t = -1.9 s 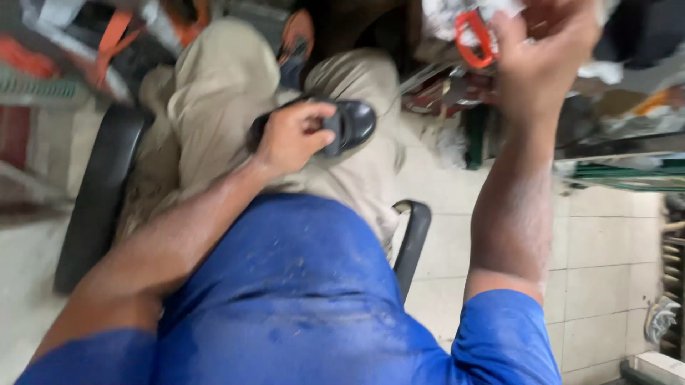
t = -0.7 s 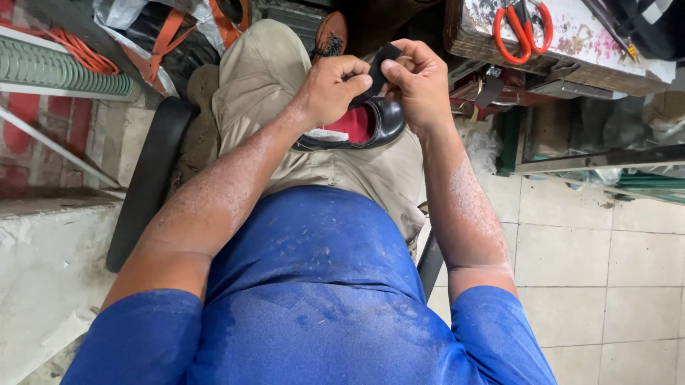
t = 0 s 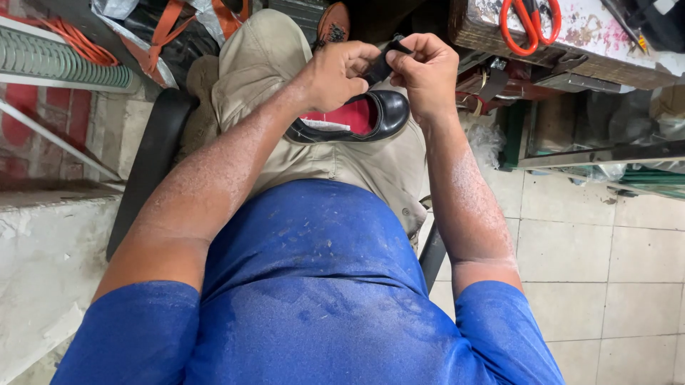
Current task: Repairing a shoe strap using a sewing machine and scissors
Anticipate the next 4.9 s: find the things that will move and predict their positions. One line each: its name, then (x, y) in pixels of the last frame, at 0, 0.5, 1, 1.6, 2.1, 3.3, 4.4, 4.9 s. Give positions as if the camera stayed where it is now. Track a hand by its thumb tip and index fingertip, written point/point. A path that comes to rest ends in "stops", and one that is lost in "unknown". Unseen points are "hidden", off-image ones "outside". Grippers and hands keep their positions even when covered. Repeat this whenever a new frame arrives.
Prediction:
short black velcro strip: (385, 61) (385, 62) (391, 66) (393, 67) (389, 71) (367, 132) hidden hidden
left hand: (365, 83)/(384, 61) (373, 82)/(383, 72) (377, 83)/(377, 83) (378, 84)/(373, 90) (374, 87)/(375, 90) (355, 118)/(366, 110) (353, 131)/(359, 120) (350, 136)/(354, 119)
right hand: (388, 53)/(399, 53) (386, 54)/(397, 56) (397, 59)/(412, 45) (397, 59)/(408, 51) (401, 55)/(410, 52) (376, 159)/(368, 153) (359, 156)/(365, 144) (360, 160)/(366, 144)

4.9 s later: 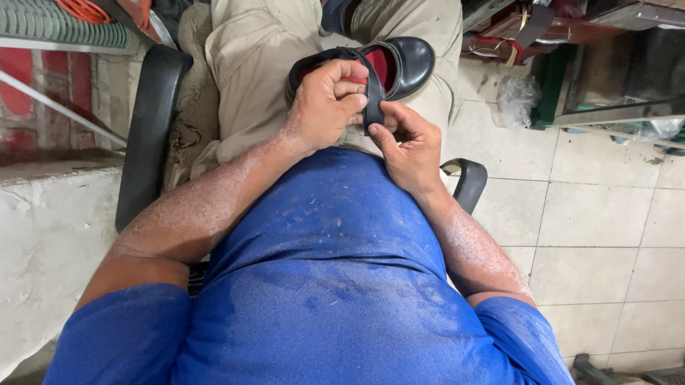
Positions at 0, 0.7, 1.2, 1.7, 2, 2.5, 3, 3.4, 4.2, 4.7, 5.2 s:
left hand: (362, 97)/(367, 77) (368, 95)/(361, 73) (369, 83)/(363, 63) (368, 81)/(365, 63) (367, 80)/(377, 72) (374, 81)/(371, 69) (373, 84)/(368, 61) (370, 81)/(366, 59) (370, 80)/(366, 59) (370, 79)/(365, 55) (367, 84)/(360, 46)
right hand: (373, 125)/(380, 106) (374, 123)/(388, 107) (386, 121)/(392, 105) (379, 116)/(390, 112) (380, 117)/(388, 115) (380, 119)/(385, 117) (379, 121)/(386, 117) (393, 118)/(401, 106) (377, 122)/(387, 108) (374, 120)/(386, 119) (375, 125)/(385, 125)

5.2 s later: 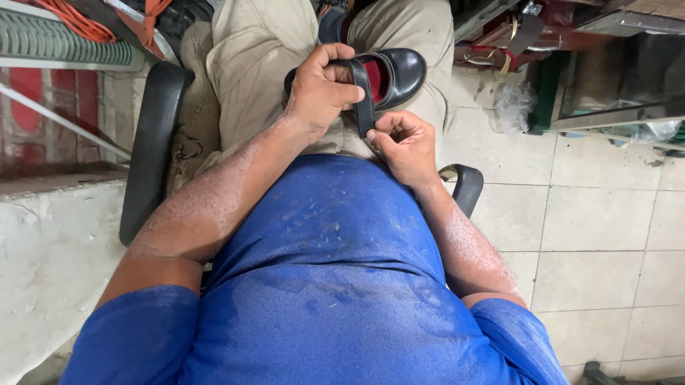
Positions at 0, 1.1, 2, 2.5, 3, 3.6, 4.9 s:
black strap shoe with red lining: (360, 81) (356, 82) (357, 81) (358, 82) (361, 83) (366, 68) outside
left hand: (360, 93)/(353, 58) (353, 93)/(356, 65) (361, 90)/(355, 67) (361, 90)/(353, 68) (363, 96)/(360, 67) (335, 70)/(321, 30) outside
right hand: (370, 133)/(379, 132) (370, 134)/(372, 103) (369, 134)/(375, 104) (369, 141)/(366, 109) (372, 145)/(364, 110) (358, 124)/(354, 80) outside

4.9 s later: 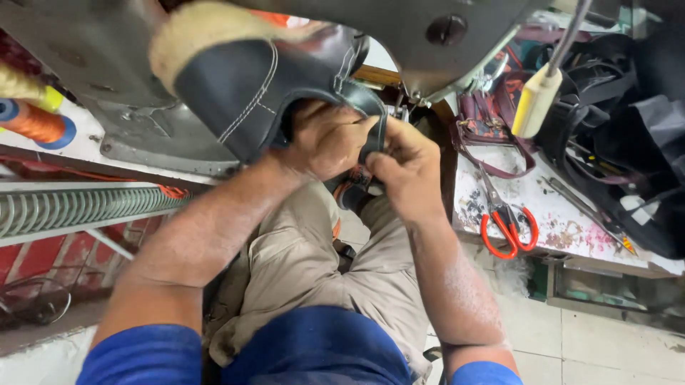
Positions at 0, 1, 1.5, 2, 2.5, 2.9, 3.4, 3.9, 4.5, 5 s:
black strap shoe with red lining: (262, 80) (381, 143) (387, 139) (397, 129) (399, 130) (400, 133) (399, 134) (396, 140) stops
left hand: (375, 122)/(372, 130) (383, 121)/(375, 112) (377, 125)/(389, 109) (377, 122)/(385, 114) (377, 127)/(386, 114) (383, 129)/(386, 109) (79, 144)/(79, 158) unknown
right hand: (363, 161)/(364, 128) (378, 168)/(395, 173) (387, 163)/(403, 155) (386, 162)/(402, 155) (385, 163)/(401, 156) (387, 161)/(403, 157) (386, 166)/(404, 153) (385, 169)/(405, 153) (392, 170)/(410, 155) (404, 172)/(410, 159)

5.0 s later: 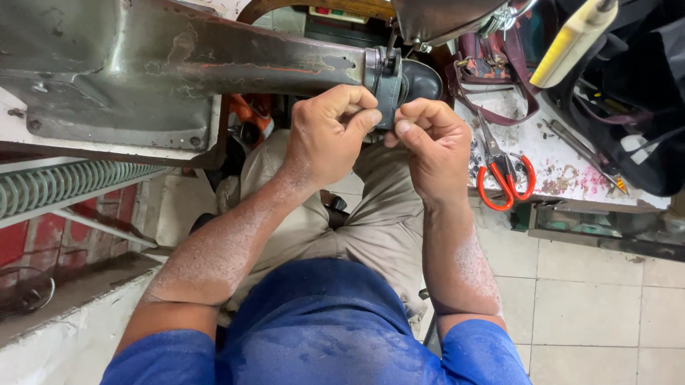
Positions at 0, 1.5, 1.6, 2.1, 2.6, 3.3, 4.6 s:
black strap shoe with red lining: (394, 88) (395, 83) (395, 82) (398, 81) (398, 81) (363, 60) (358, 58)
left hand: (374, 112)/(375, 105) (373, 86)/(372, 77) (372, 83)/(375, 80) (374, 83)/(377, 81) (372, 86)/(379, 77) (374, 94)/(377, 83) (376, 86)/(374, 76)
right hand: (400, 125)/(407, 108) (384, 107)/(401, 89) (384, 107)/(403, 85) (386, 107)/(400, 79) (384, 109)/(401, 80) (381, 119)/(401, 92) (380, 120)/(404, 88)

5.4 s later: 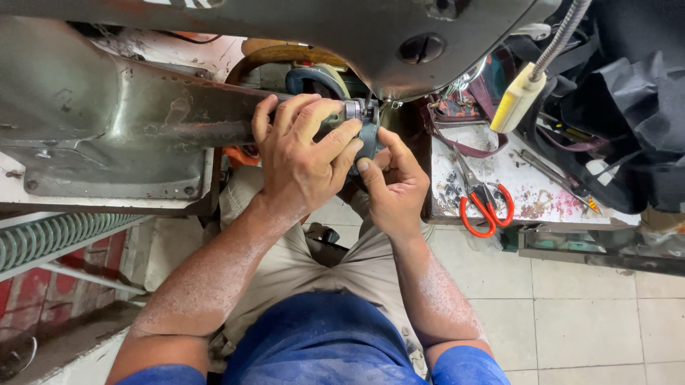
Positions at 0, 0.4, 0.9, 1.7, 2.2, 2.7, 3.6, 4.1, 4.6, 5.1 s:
black strap shoe with red lining: (340, 111) (339, 110) (335, 111) (332, 116) (331, 118) (332, 119) (350, 133) stops
right hand: (362, 160)/(382, 130) (362, 160)/(380, 130) (360, 159)/(382, 127) (359, 159)/(381, 126) (361, 156)/(383, 124) (360, 157)/(382, 125) (360, 158)/(385, 140) (361, 158)/(384, 146) (361, 158)/(382, 144) (363, 155)/(381, 134)

